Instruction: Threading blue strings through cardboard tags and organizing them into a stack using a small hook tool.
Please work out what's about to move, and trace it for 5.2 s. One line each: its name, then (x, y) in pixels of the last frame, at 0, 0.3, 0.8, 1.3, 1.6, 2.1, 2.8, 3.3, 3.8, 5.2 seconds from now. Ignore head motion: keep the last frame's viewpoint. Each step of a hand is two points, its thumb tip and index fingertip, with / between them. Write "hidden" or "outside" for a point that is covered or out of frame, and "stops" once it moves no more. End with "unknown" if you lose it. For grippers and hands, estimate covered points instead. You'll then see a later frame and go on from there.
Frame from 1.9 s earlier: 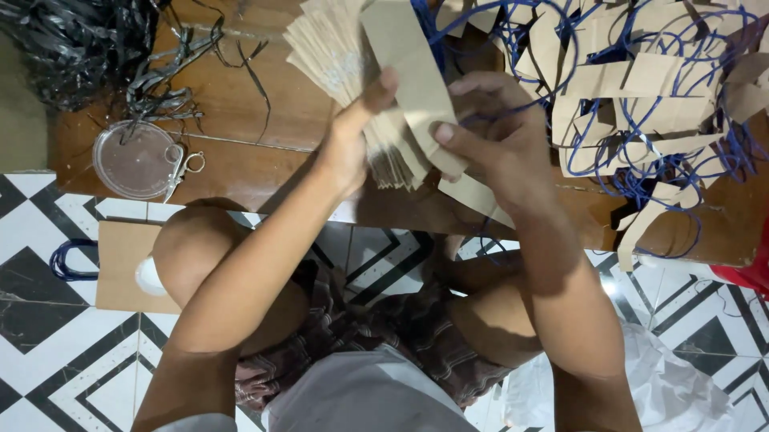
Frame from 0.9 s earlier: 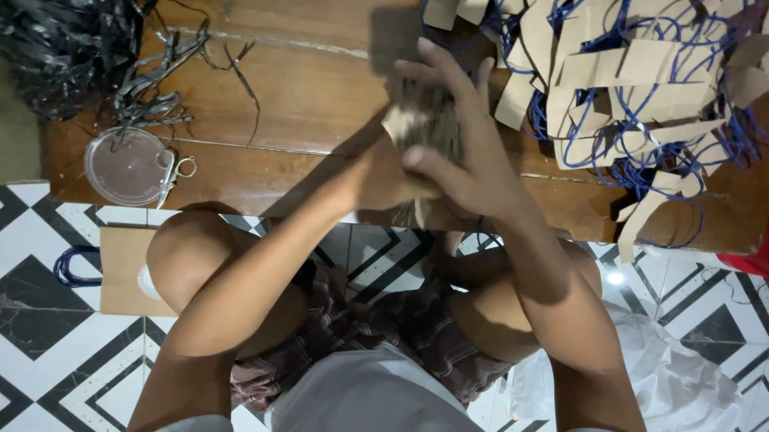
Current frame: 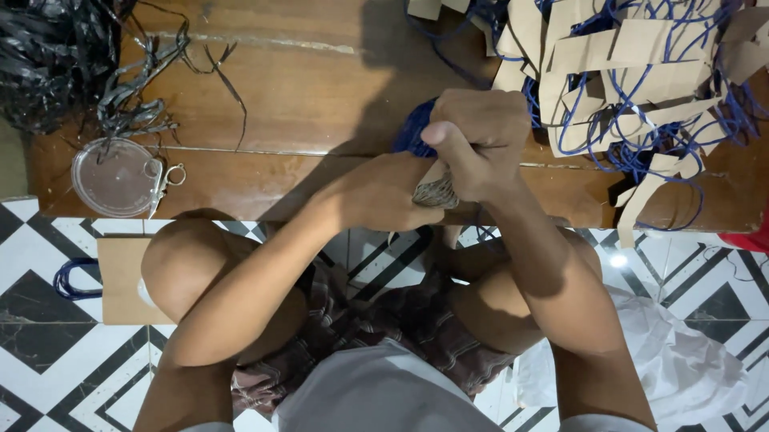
stack of cardboard tags with blue strings: (435, 174) (425, 110) (313, 76) (343, 78) (362, 84) (334, 84) (335, 83) (347, 91) (361, 102) (395, 115)
cardboard tag with blue string: (450, 185) (450, 185) (436, 180) (570, 74) (400, 108) (369, 121) (352, 140) (378, 135) (394, 114) hidden
left hand: (463, 205)/(420, 207) (378, 116)/(434, 103) (316, 49)/(351, 59) (387, 103)/(387, 57) (392, 121)/(394, 79) (374, 144)/(363, 31) (286, 98)/(387, 100) (344, 124)/(399, 99) (383, 141)/(421, 103) (270, 65)/(441, 78)
right hand: (422, 120)/(454, 170) (500, 76)/(484, 65) (442, 183)/(436, 165) (560, 26)/(572, 47) (399, 132)/(416, 106) (375, 162)/(365, 104) (402, 118)/(422, 56) (469, 78)/(473, 61) (480, 61)/(484, 56) (430, 149)/(417, 106)

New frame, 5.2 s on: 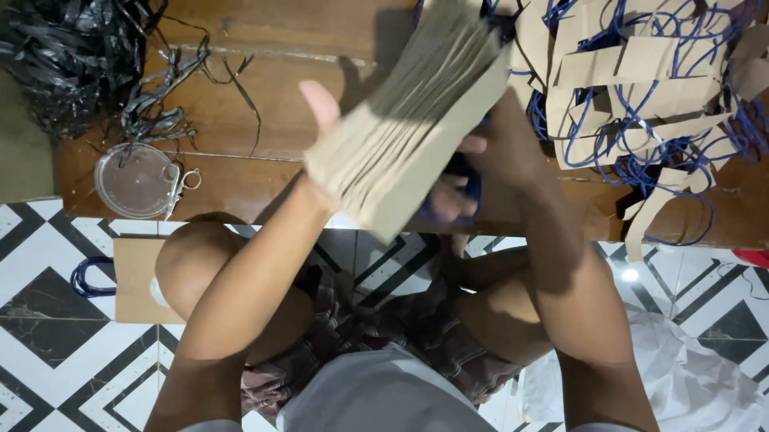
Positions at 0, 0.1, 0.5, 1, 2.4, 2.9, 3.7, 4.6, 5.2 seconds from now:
stack of cardboard tags with blue strings: (411, 126) (421, 101) (428, 77) (451, 95) (473, 183) (456, 169) (437, 145) (440, 142) (444, 137)
left hand: (297, 75)/(458, 92) (272, 97)/(439, 72) (448, 159)/(450, 155) (446, 181)/(453, 168) (390, 207)/(437, 168) (428, 205)/(436, 107) (461, 201)/(456, 101) (461, 229)/(426, 67) (461, 222)/(434, 69)
right hand: (442, 159)/(431, 118) (444, 152)/(435, 112) (424, 144)/(418, 109) (434, 129)/(434, 103) (471, 118)/(480, 122) (487, 114)/(503, 118) (489, 129)/(478, 53) (427, 144)/(430, 83) (411, 149)/(430, 106)

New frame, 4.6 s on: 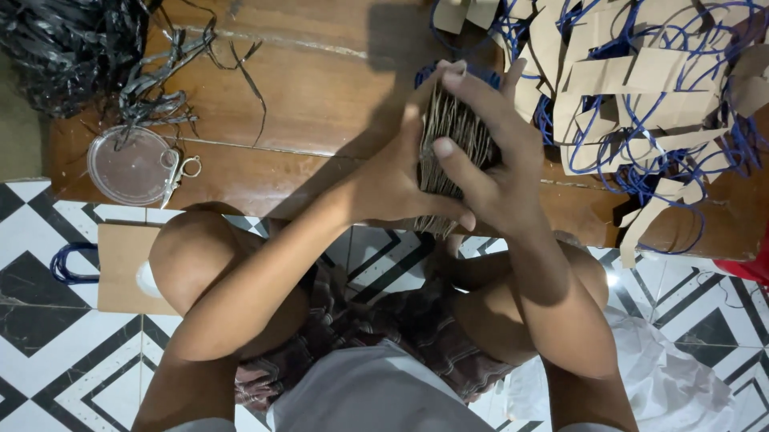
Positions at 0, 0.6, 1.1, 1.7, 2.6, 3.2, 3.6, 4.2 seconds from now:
stack of cardboard tags with blue strings: (454, 144) (458, 139) (375, 81) (407, 88) (478, 138) (467, 127) (458, 152) (457, 135)
left hand: (469, 232)/(443, 66) (467, 224)/(452, 69) (421, 112)/(355, 46) (466, 150)/(447, 84) (453, 164)/(412, 57) (420, 124)/(420, 123) (426, 200)/(428, 163) (437, 191)/(445, 154)
right hand: (442, 146)/(450, 83) (426, 150)/(449, 107) (553, 226)/(532, 104) (453, 169)/(457, 67) (413, 187)/(468, 113) (503, 137)/(478, 85) (641, 88)/(553, 30) (429, 220)/(516, 64)

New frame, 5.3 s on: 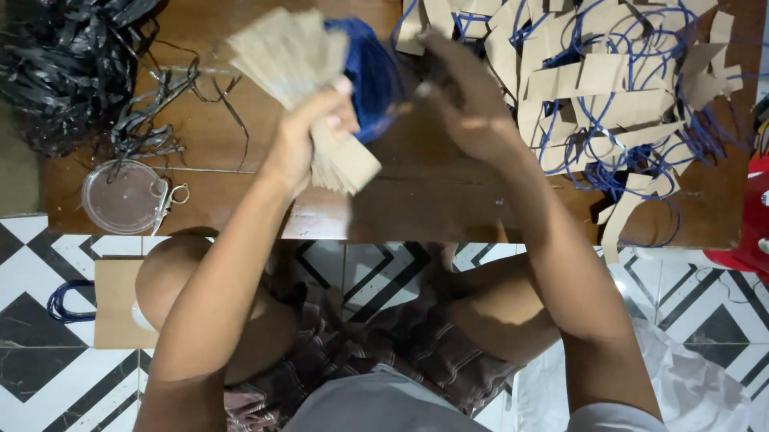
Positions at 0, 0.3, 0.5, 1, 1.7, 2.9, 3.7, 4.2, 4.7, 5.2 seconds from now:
stack of cardboard tags with blue strings: (315, 98) (272, 82) (282, 80) (316, 103) (360, 123) (346, 117) (407, 227) (392, 153) (405, 167) (408, 159)
cardboard tag with blue string: hidden (440, 41) (424, 53) (376, 117) (416, 143) (384, 137) hidden hidden hidden hidden
left hand: (340, 91)/(338, 110) (298, 61)/(308, 60) (320, 74)/(319, 52) (373, 137)/(366, 93) (389, 167)/(402, 138) (387, 141)/(390, 104) (431, 254)/(398, 259) (426, 195)/(429, 159) (426, 226)/(432, 172) (429, 216)/(434, 168)
right hand: (428, 94)/(426, 38) (448, 84)/(436, 76) (561, 37)/(525, 51) (473, 71)/(449, 81) (423, 121)/(430, 129) (404, 155)/(412, 87) (394, 159)/(430, 195) (395, 163)/(403, 76) (398, 161)/(390, 119) (389, 164)/(387, 106)

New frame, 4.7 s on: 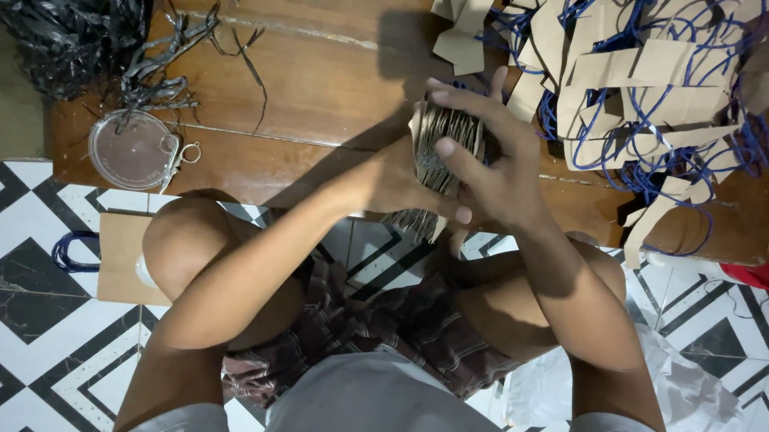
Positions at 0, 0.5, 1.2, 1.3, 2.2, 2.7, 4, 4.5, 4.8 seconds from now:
stack of cardboard tags with blue strings: (445, 156) (446, 147) (338, 62) (341, 66) (427, 128) (423, 109) (359, 64) (352, 70) (368, 77)
cardboard tag with blue string: (466, 31) (466, 31) (466, 31) (466, 31) (466, 31) hidden (492, 33) (510, 58) (432, 78)
left hand: (459, 220)/(470, 164) (458, 210)/(468, 160) (371, 54)/(367, 47) (376, 73)/(362, 44) (431, 184)/(440, 130) (427, 162)/(443, 108) (404, 81)/(391, 46) (409, 97)/(395, 53) (413, 120)/(411, 65)
right hand: (438, 149)/(436, 103) (427, 150)/(434, 88) (382, 169)/(396, 126) (396, 160)/(417, 123) (406, 161)/(414, 101) (455, 156)/(469, 47) (461, 83)/(499, 22) (490, 85)/(521, 13) (418, 147)/(452, 67)

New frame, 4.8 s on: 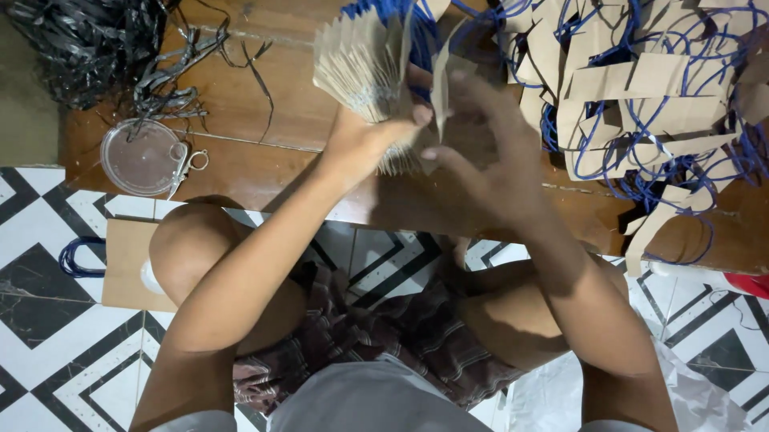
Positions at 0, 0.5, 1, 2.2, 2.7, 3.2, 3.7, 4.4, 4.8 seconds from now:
stack of cardboard tags with blue strings: (379, 90) (382, 90) (378, 87) (445, 122) (451, 164) (413, 112) (349, 66) (348, 65) (356, 70)
cardboard tag with blue string: (440, 90) (419, 81) (411, 86) hidden hidden hidden hidden hidden hidden
cardboard tag with blue string: (457, 78) (457, 78) (457, 78) (457, 78) (457, 78) (457, 78) (443, 87) (441, 105) (535, 79)
left hand: (421, 130)/(420, 78) (436, 119)/(427, 68) (422, 112)/(419, 69) (446, 185)/(464, 131) (450, 233)/(469, 168) (426, 163)/(434, 145) (358, 45)/(372, 68) (368, 50)/(378, 51) (381, 59)/(393, 59)
right hand: (426, 156)/(459, 80) (437, 145)/(456, 91) (434, 151)/(437, 123) (459, 188)/(503, 64) (417, 197)/(435, 112) (534, 107)/(519, 51) (448, 133)/(443, 71) (457, 130)/(442, 85) (506, 98)/(545, 29)

